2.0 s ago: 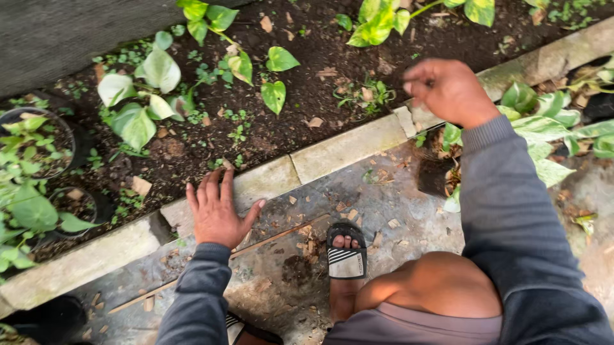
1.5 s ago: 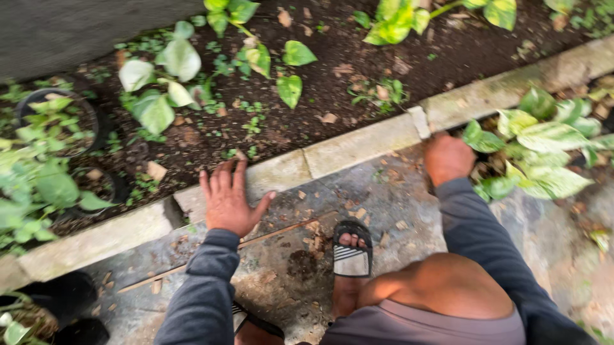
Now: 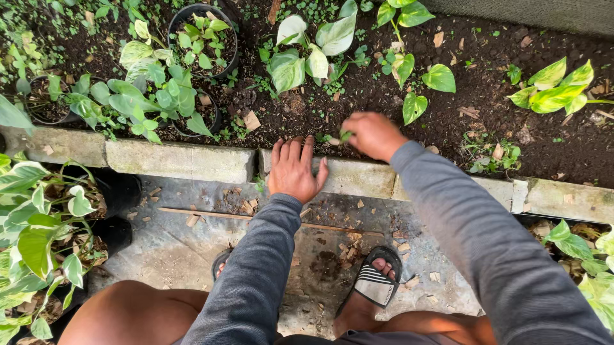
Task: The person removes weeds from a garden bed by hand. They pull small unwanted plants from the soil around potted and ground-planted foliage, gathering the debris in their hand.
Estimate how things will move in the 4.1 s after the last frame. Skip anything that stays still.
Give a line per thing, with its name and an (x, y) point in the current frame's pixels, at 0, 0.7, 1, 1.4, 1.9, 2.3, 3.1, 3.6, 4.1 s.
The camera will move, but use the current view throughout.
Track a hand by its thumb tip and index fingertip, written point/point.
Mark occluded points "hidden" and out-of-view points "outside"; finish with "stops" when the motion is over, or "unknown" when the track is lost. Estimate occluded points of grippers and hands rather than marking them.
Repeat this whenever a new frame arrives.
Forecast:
handful of small pulled weeds: (338, 139) (357, 89) (334, 100) (353, 69) (360, 78) (337, 89) hidden hidden hidden
left hand: (323, 158)/(308, 136) (324, 156)/(310, 134) (327, 157)/(312, 134) (329, 156)/(315, 133) (332, 156)/(319, 134) (332, 156)/(318, 132) (332, 156)/(319, 135) (333, 155)/(321, 133) (335, 151)/(322, 130)
right hand: (349, 140)/(345, 129) (356, 97)/(361, 87) (334, 112)/(334, 99) (348, 81)/(355, 57) (361, 90)/(368, 79) (348, 90)/(349, 87) (383, 57)/(386, 52) (352, 49)/(347, 37) (338, 20)/(336, 8)

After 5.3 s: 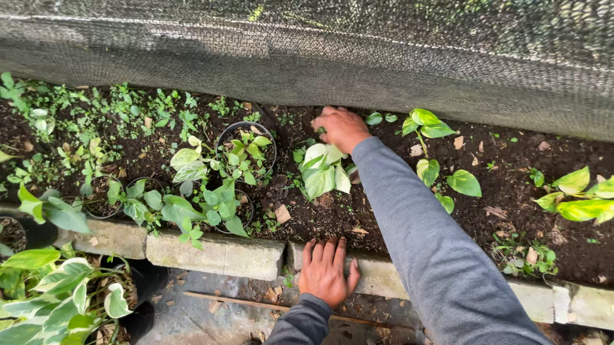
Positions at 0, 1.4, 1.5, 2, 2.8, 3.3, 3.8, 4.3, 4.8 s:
handful of small pulled weeds: (319, 129) (383, 225) (384, 213) (341, 226) (359, 224) (425, 255) (425, 255) (374, 228) (346, 240)
left hand: (352, 260)/(339, 236) (345, 263)/(334, 241) (343, 264)/(331, 242) (342, 266)/(329, 247) (340, 266)/(328, 249) (342, 266)/(329, 249) (343, 267)/(330, 251) (341, 265)/(328, 250) (343, 266)/(328, 246)
right hand: (323, 140)/(315, 129) (385, 233)/(379, 218) (381, 222)/(377, 209) (353, 251)/(344, 233) (364, 238)/(357, 225) (414, 228)/(420, 220) (434, 186)/(436, 181) (375, 234)/(374, 218) (353, 247)/(346, 229)

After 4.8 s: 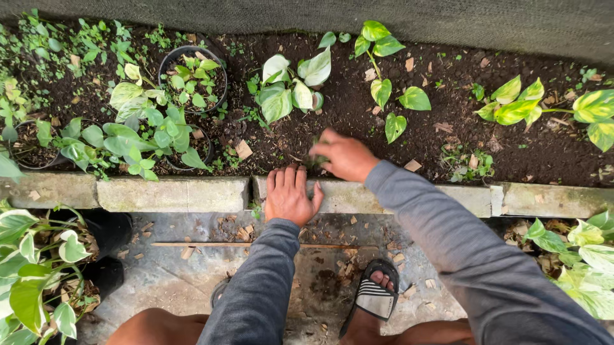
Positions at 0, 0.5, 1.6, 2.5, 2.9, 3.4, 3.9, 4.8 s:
handful of small pulled weeds: (318, 158) (329, 159) hidden hidden (250, 67) (236, 115) (240, 121) hidden
left hand: (316, 182)/(301, 166) (319, 182)/(302, 165) (224, 196)/(224, 165) (218, 197)/(219, 169) (216, 199)/(217, 170) stops
right hand: (325, 166)/(317, 150) (333, 160)/(328, 146) (318, 153)/(324, 132) (251, 82)/(271, 59) (255, 84)/(264, 70) (250, 121)/(244, 110) (243, 134)/(240, 101) (270, 139)/(256, 139)

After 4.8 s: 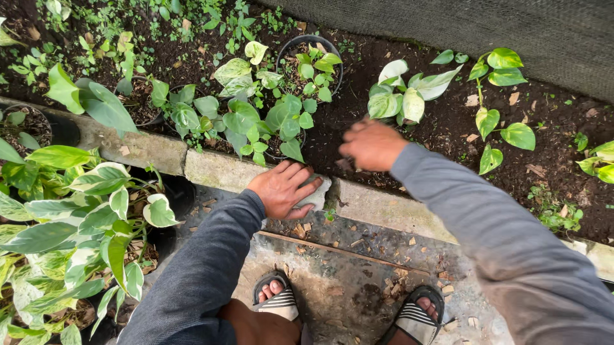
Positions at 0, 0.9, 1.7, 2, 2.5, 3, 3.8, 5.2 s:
handful of small pulled weeds: hidden (392, 149) (416, 143) (413, 149) (427, 140) (439, 124) (424, 138) (437, 144)
right hand: (367, 159)/(350, 154) (394, 161)/(392, 129) (420, 158)/(426, 149) (420, 157)/(427, 139) (424, 148)/(429, 141) (433, 133)/(446, 115) (427, 142)/(435, 131) (430, 153)/(434, 140)

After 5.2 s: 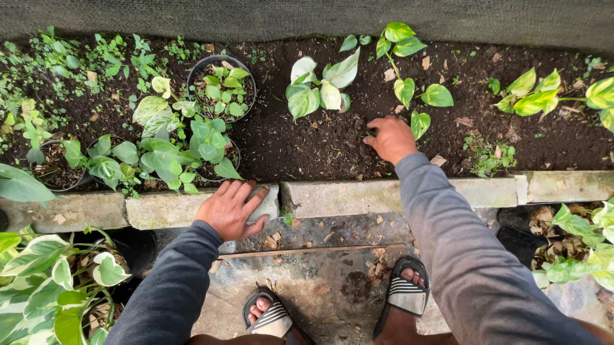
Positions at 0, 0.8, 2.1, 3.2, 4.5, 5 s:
handful of small pulled weeds: (371, 132) (371, 145) hidden hidden hidden hidden
clump of weeds with wood chips: (490, 154) (490, 154) (490, 154) (490, 154) (515, 138) (490, 138)
right hand: (367, 142)/(368, 130) (363, 150)/(359, 132) (453, 138)/(495, 134) (487, 150)/(490, 140) (486, 153)/(500, 129) (470, 146)/(467, 146)

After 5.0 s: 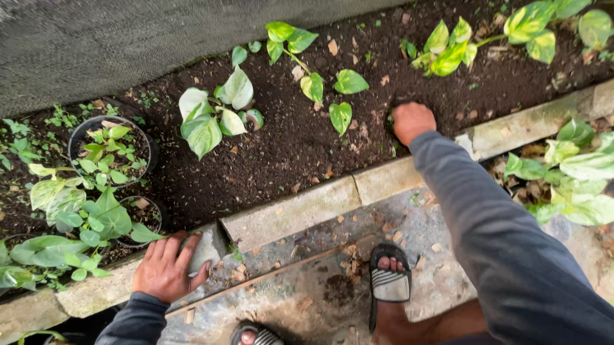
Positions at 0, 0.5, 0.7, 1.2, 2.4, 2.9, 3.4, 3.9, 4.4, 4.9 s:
round black pot with small leafy plant: (110, 153) (110, 153) (110, 153) (110, 153) (110, 153) (131, 146) (293, 150) (283, 151) stops
leafy green weed sprigs: hidden hidden hidden hidden hidden hidden hidden (304, 155) (292, 130) (279, 181)
right hand: (399, 119)/(398, 119) (357, 150)/(343, 139) (393, 119)/(387, 109) (403, 103)/(416, 92) (204, 170)/(211, 162) (173, 139)/(179, 142) (323, 143)/(316, 134) (302, 152)/(302, 143) (298, 137)/(297, 127) (298, 180)/(296, 166)

